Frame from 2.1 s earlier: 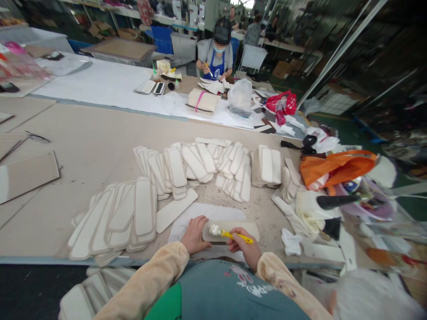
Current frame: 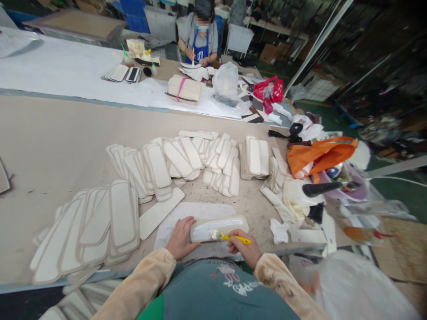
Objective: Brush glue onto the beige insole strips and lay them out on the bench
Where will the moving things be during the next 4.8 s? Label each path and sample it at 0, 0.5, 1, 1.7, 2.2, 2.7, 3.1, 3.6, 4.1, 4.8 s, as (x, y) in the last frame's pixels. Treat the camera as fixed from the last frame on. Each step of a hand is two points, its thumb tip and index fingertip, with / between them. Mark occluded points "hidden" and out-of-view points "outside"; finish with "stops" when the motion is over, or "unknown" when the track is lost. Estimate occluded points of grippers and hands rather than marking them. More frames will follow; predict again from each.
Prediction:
yellow-handled glue brush: (230, 238) (266, 237) (246, 236) (280, 239) (282, 237) (284, 235) (286, 233) (265, 228) (261, 229) (250, 223)
white insole strip: (161, 212) (161, 212) (161, 212) (161, 212) (161, 212) (161, 210) (163, 206) (238, 246) (229, 235) (221, 230)
left hand: (198, 244)/(195, 222) (197, 242)/(195, 222) (197, 242)/(195, 223) (185, 222)/(181, 209) (165, 187)/(164, 179) (164, 221)/(164, 215) (157, 216)/(160, 219) (219, 242)/(217, 248) (201, 240)/(197, 238) (193, 233)/(189, 226)
right hand: (232, 237)/(229, 238) (266, 236)/(263, 236) (249, 236)/(244, 236) (284, 238)/(278, 235) unknown

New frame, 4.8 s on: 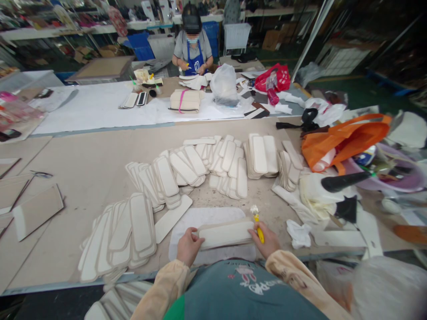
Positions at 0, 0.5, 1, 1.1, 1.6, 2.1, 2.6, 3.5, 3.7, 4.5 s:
yellow-handled glue brush: (258, 226) (259, 224) (260, 223) (260, 222) (239, 232) (265, 220) (264, 219) (264, 212) (267, 215) (263, 218)
beige insole strip: (225, 235) (225, 235) (226, 235) (225, 235) (225, 233) (227, 234) (230, 235) (208, 214) (209, 215) (210, 225)
white insole strip: (225, 235) (226, 234) (228, 234) (228, 234) (231, 232) (234, 234) (240, 233) (224, 239) (224, 242) (197, 262)
left hand: (201, 238)/(197, 232) (201, 238)/(197, 233) (201, 237)/(198, 231) (202, 237)/(198, 230) (203, 236)/(199, 230) (204, 237)/(200, 231) (209, 232)/(203, 229) (169, 198)/(168, 184) (168, 199)/(166, 185) (178, 212)/(171, 196)
right hand: (253, 230)/(256, 232) (252, 229)/(255, 231) (255, 227)/(256, 229) (255, 227)/(256, 229) (241, 241)/(238, 242) (259, 230)/(260, 227) (258, 231)/(261, 227) (251, 221)/(262, 216) (251, 224)/(264, 217) (249, 227)/(260, 220)

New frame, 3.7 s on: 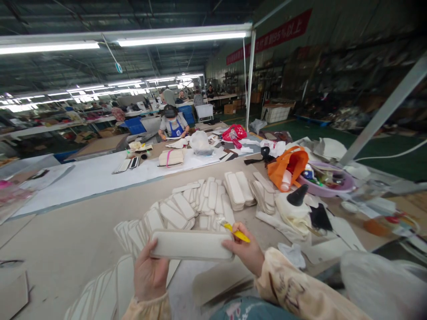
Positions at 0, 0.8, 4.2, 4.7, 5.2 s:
yellow-handled glue brush: (235, 232) (235, 237) hidden (222, 266) (211, 280)
left hand: (158, 241)/(156, 229) (167, 247)/(161, 236) unknown

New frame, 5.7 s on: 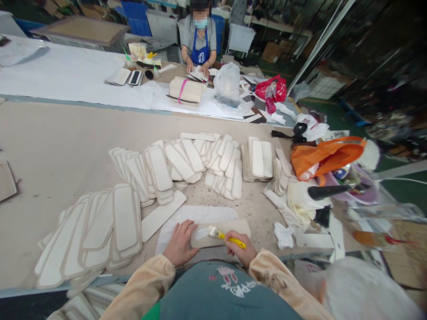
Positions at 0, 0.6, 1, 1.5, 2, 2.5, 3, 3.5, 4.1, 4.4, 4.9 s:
yellow-handled glue brush: (227, 237) (250, 239) (217, 246) (254, 243) (265, 239) (262, 241) (215, 242) (214, 239) (275, 226) (268, 228) (263, 229)
left hand: (196, 250)/(198, 227) (196, 250)/(198, 227) (197, 249)/(198, 227) (195, 248)/(198, 227) (196, 248)/(198, 227) (196, 251)/(195, 228) (196, 251)/(196, 229) (196, 251)/(196, 229) (194, 248)/(194, 229) (191, 251)/(191, 230) (194, 247)/(184, 228)
right hand: (226, 242)/(226, 245) (247, 242)/(247, 246) (218, 253)/(215, 253) (253, 249)/(252, 251) (264, 243)/(262, 245) (260, 244)/(258, 246) (216, 248)/(215, 249) (215, 244)/(214, 245) (272, 230)/(270, 228) (265, 232)/(262, 231) (264, 233)/(261, 233)

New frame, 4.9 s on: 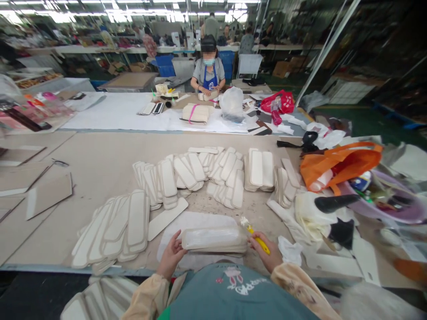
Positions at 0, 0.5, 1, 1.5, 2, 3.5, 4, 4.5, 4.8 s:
yellow-handled glue brush: (255, 236) (256, 235) (263, 239) (262, 243) (241, 221) (244, 228) (245, 229) (249, 233) (249, 229)
white insole strip: (168, 218) (168, 218) (170, 214) (170, 212) (208, 244) (215, 236) (215, 237) stops
left hand: (187, 247)/(182, 230) (190, 252)/(187, 239) (165, 232)/(165, 224) (157, 224)/(159, 228) (194, 242)/(195, 250) (188, 240)/(185, 237) (189, 243)/(186, 242) stops
right hand: (254, 239)/(253, 241) (255, 240)/(254, 241) (260, 244)/(260, 243) (258, 248)/(258, 246) (235, 231)/(241, 227) (239, 233)/(243, 234) (240, 234)/(243, 235) (246, 237)/(247, 239) (244, 238)/(244, 234)

